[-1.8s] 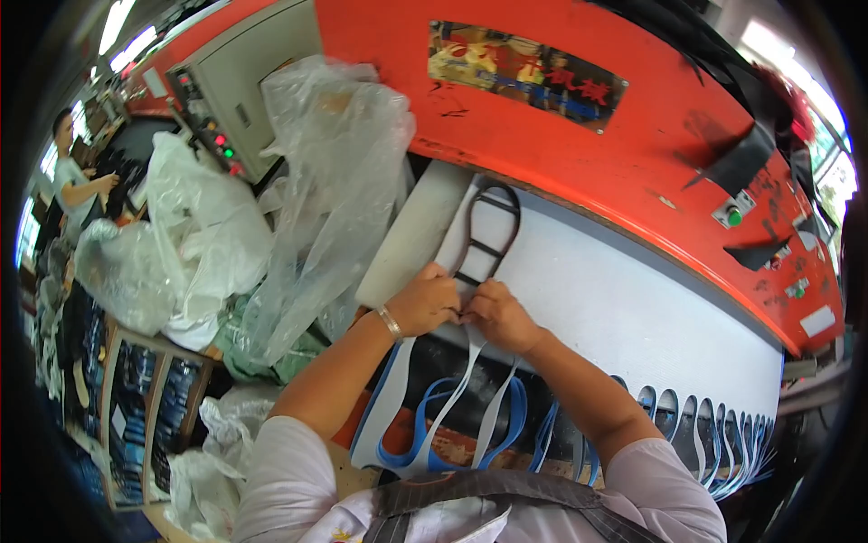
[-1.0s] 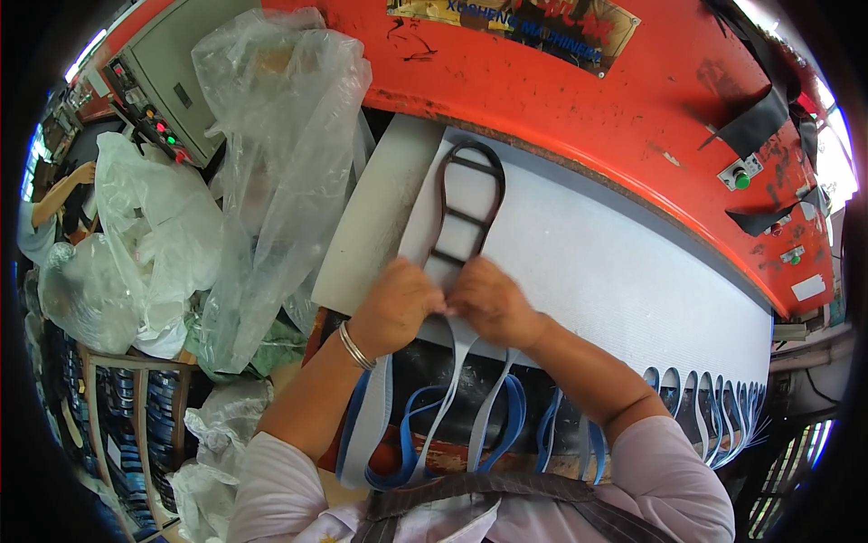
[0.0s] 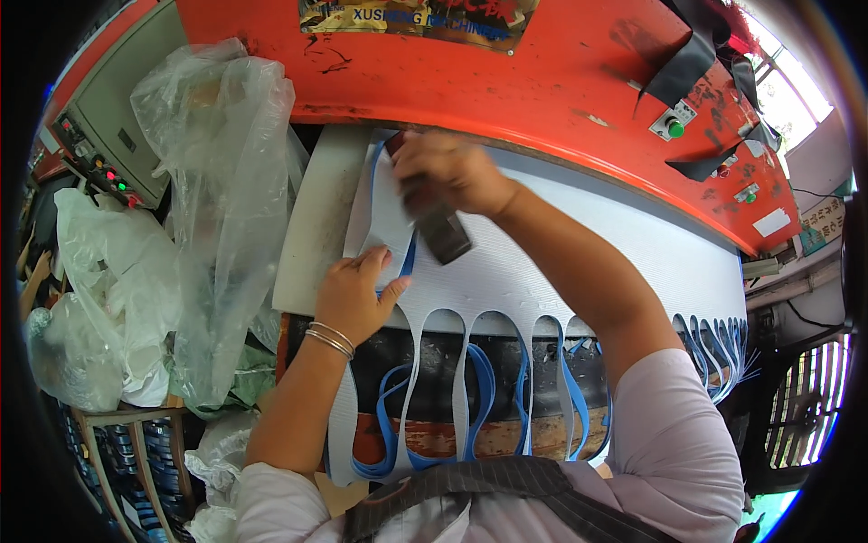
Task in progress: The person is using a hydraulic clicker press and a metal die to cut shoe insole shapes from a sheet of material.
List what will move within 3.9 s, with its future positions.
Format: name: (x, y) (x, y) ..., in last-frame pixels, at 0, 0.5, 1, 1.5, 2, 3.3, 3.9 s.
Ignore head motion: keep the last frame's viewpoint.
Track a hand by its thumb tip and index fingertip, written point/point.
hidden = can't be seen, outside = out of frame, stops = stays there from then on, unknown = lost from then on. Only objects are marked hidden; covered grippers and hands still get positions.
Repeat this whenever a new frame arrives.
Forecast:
insole-shaped metal cutting die: (429, 198) (486, 245) (460, 226) (461, 217) (460, 200) hidden (455, 260)
white and blue layered material sheet: (536, 251) (536, 251) (536, 251) (588, 257) (615, 254) (585, 274) (575, 282)
left hand: (406, 280)/(388, 253) (427, 195)/(423, 172) (415, 189)/(419, 164) (409, 238)/(419, 212) (553, 230)/(555, 218) (578, 359)/(551, 364) (445, 344)/(440, 333)
right hand: (417, 186)/(406, 177) (491, 209)/(494, 206) (464, 318)/(486, 255) (456, 296)/(478, 255) (736, 235)/(752, 222) (612, 381)/(610, 361) (471, 343)/(466, 330)

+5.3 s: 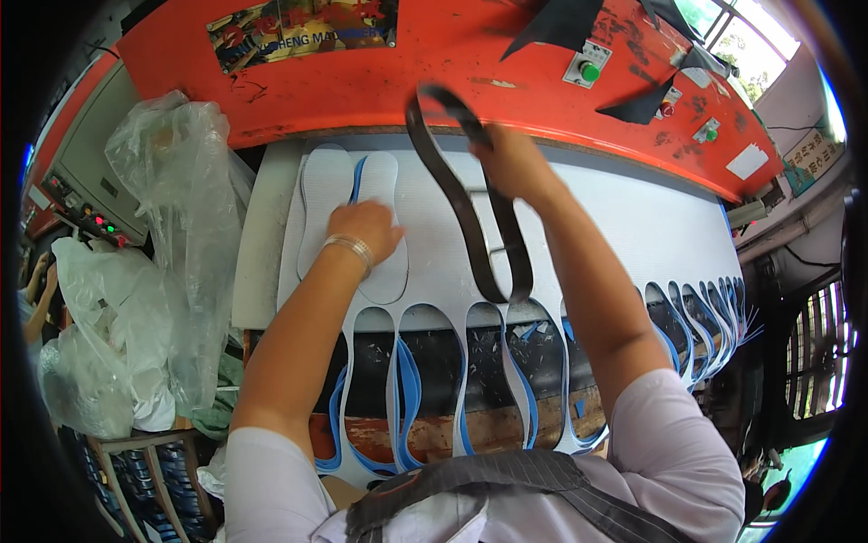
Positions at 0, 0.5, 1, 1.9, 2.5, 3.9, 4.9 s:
insole-shaped metal cutting die: (473, 194) (456, 223) (431, 221) (416, 208) hidden (398, 213) (482, 171)
white and blue layered material sheet: (515, 244) (515, 244) (515, 244) (515, 244) (528, 261) (496, 232) (496, 232)
left hand: (390, 240)/(368, 239) (390, 189)/(395, 169) (391, 192)/(396, 172) (625, 204)/(609, 203) (513, 277)/(491, 287) (415, 303)/(412, 301) (450, 265)/(402, 248)
right hand: (470, 142)/(482, 130) (472, 323)/(477, 256) (442, 304)/(449, 250) (741, 164)/(735, 161) (633, 296)/(640, 259) (427, 298)/(424, 294) (449, 148)/(444, 139)

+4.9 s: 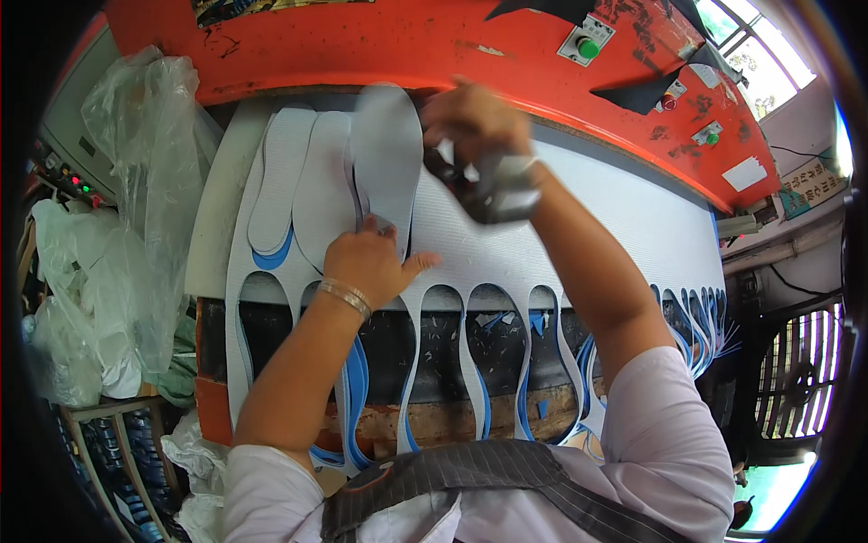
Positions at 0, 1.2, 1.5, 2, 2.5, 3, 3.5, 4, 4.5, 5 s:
insole-shaped metal cutting die: (477, 166) (441, 201) (506, 224) (506, 224) (506, 224) (506, 224) (464, 291) (462, 317) (497, 299) (517, 271)
white and blue layered material sheet: (488, 231) (505, 232) (563, 244) (563, 244) (524, 250) (499, 229) (491, 244) stops
left hand: (433, 258)/(385, 233) (390, 246)/(394, 219) (428, 204)/(430, 176) (639, 139)/(606, 148) (489, 318)/(455, 330) (508, 390)/(456, 406) (465, 350)/(456, 345) (474, 369)/(467, 366) (478, 354)/(422, 296) (450, 220)/(454, 191)
right hand: (444, 132)/(439, 121) (431, 285)/(451, 238) (648, 191)/(687, 163) (748, 180)/(752, 191) (559, 354)/(563, 314) (606, 393)/(594, 359) (474, 341)/(470, 338) (482, 303)/(437, 268) (471, 236)/(469, 232) (532, 239)/(530, 234)

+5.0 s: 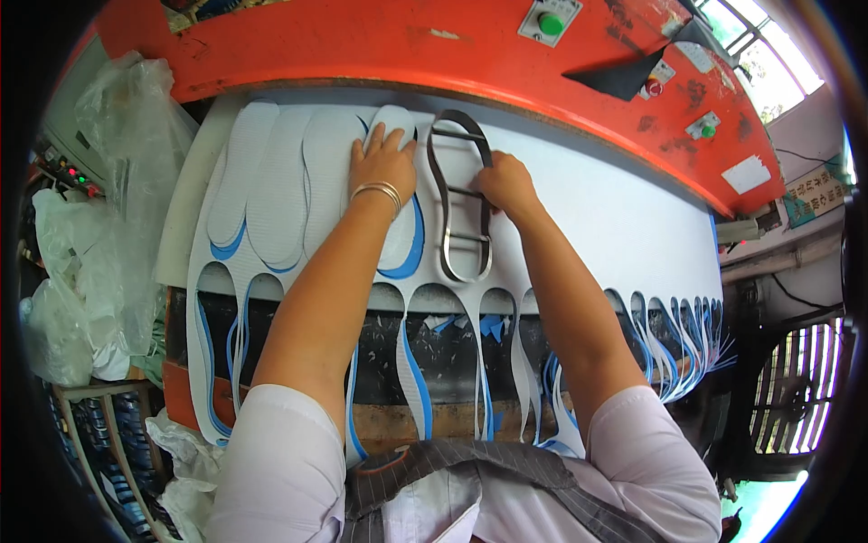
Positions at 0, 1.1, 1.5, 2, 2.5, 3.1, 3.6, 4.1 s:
insole-shaped metal cutting die: (461, 194) (474, 149) (474, 149) (474, 149) (474, 149) (455, 228) (445, 218) (491, 198)
white and blue layered material sheet: (468, 224) (468, 224) (468, 224) (489, 238) (501, 200) (493, 248) stops
left hand: (404, 163)/(409, 141) (437, 129)/(433, 119) (582, 61)/(562, 64) (493, 281)/(451, 299) (505, 338)/(457, 348) (444, 309)/(440, 298) (440, 304)/(434, 291) (468, 286)/(433, 240)
right hand: (482, 176)/(483, 176) (725, 162)/(726, 152) (730, 137)/(734, 153) (574, 327)/(574, 289) (615, 346)/(598, 323) (462, 304)/(460, 297) (454, 223)/(416, 203) (480, 184)/(469, 175)

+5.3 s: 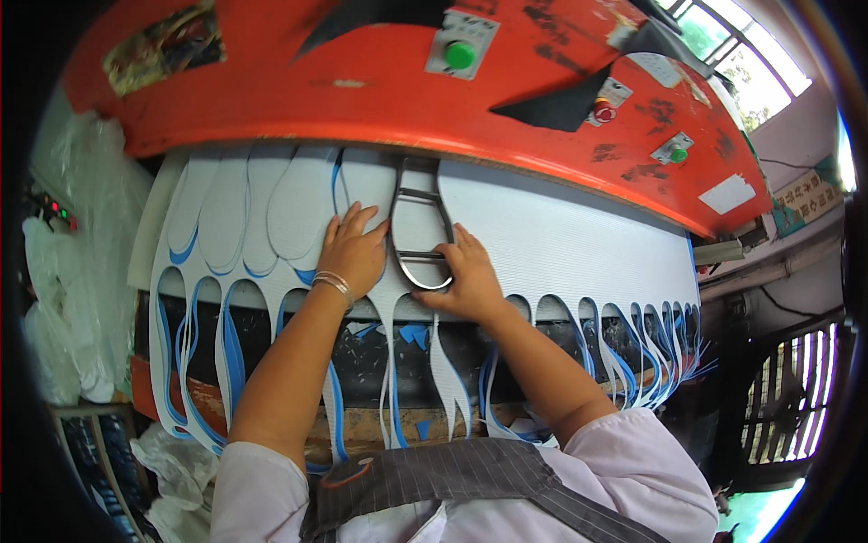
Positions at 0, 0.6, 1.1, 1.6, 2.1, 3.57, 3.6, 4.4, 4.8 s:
insole-shaped metal cutting die: (420, 221) (465, 202) (465, 202) (465, 202) (438, 149) (509, 194) (508, 196) (468, 181) (467, 166)
white and blue layered material sheet: (427, 244) (514, 242) (478, 279) (442, 236) (452, 214) (452, 214) (452, 214) (452, 214) (452, 226)
left hand: (376, 246)/(384, 225) (534, 97)/(518, 103) (398, 312)/(370, 330) (406, 341)/(368, 353) (411, 234)/(405, 225) (421, 165)/(419, 147) (413, 162)/(413, 144) (429, 160)/(432, 141) (427, 178)/(420, 175)
right hand: (421, 293)/(439, 249) (723, 167)/(728, 179) (521, 373)/(520, 324) (462, 382)/(475, 355) (420, 238)/(424, 228) (513, 186)/(521, 171) (508, 194)/(522, 176) (461, 251)/(472, 208) (506, 213)/(514, 151)

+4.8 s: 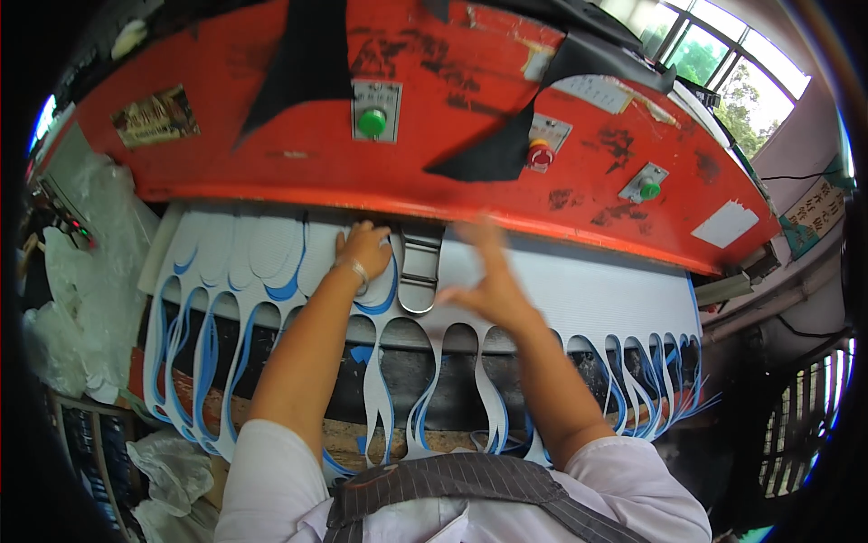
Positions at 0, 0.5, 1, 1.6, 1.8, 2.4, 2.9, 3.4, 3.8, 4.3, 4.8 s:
insole-shaped metal cutting die: (419, 267) (419, 267) (419, 267) (419, 267) (426, 273) (423, 292) (422, 281) (486, 287) (466, 287) (468, 306) (492, 286)
white and blue layered material sheet: (420, 285) (438, 271) (444, 305) (414, 308) (412, 321) (412, 321) (412, 321) (412, 321) (412, 321) (439, 324) (467, 331)
left hand: (386, 243)/(383, 237) (423, 127)/(409, 140) (451, 347)/(431, 343) (445, 391)/(427, 388) (437, 333)/(435, 305) (426, 364)/(423, 355) (427, 343)/(412, 306) (431, 277)/(442, 256) (425, 305)/(435, 280) (417, 304)/(426, 282) (405, 152)/(381, 172)
right hand: (438, 299)/(460, 228) (669, 153)/(694, 163) (472, 393)/(470, 356) (479, 424)/(465, 391) (450, 330)/(447, 305) (440, 329)/(428, 319) (418, 276)/(411, 274) (498, 254)/(506, 240) (461, 359)/(473, 310) (467, 349)/(485, 288) (696, 197)/(720, 206)

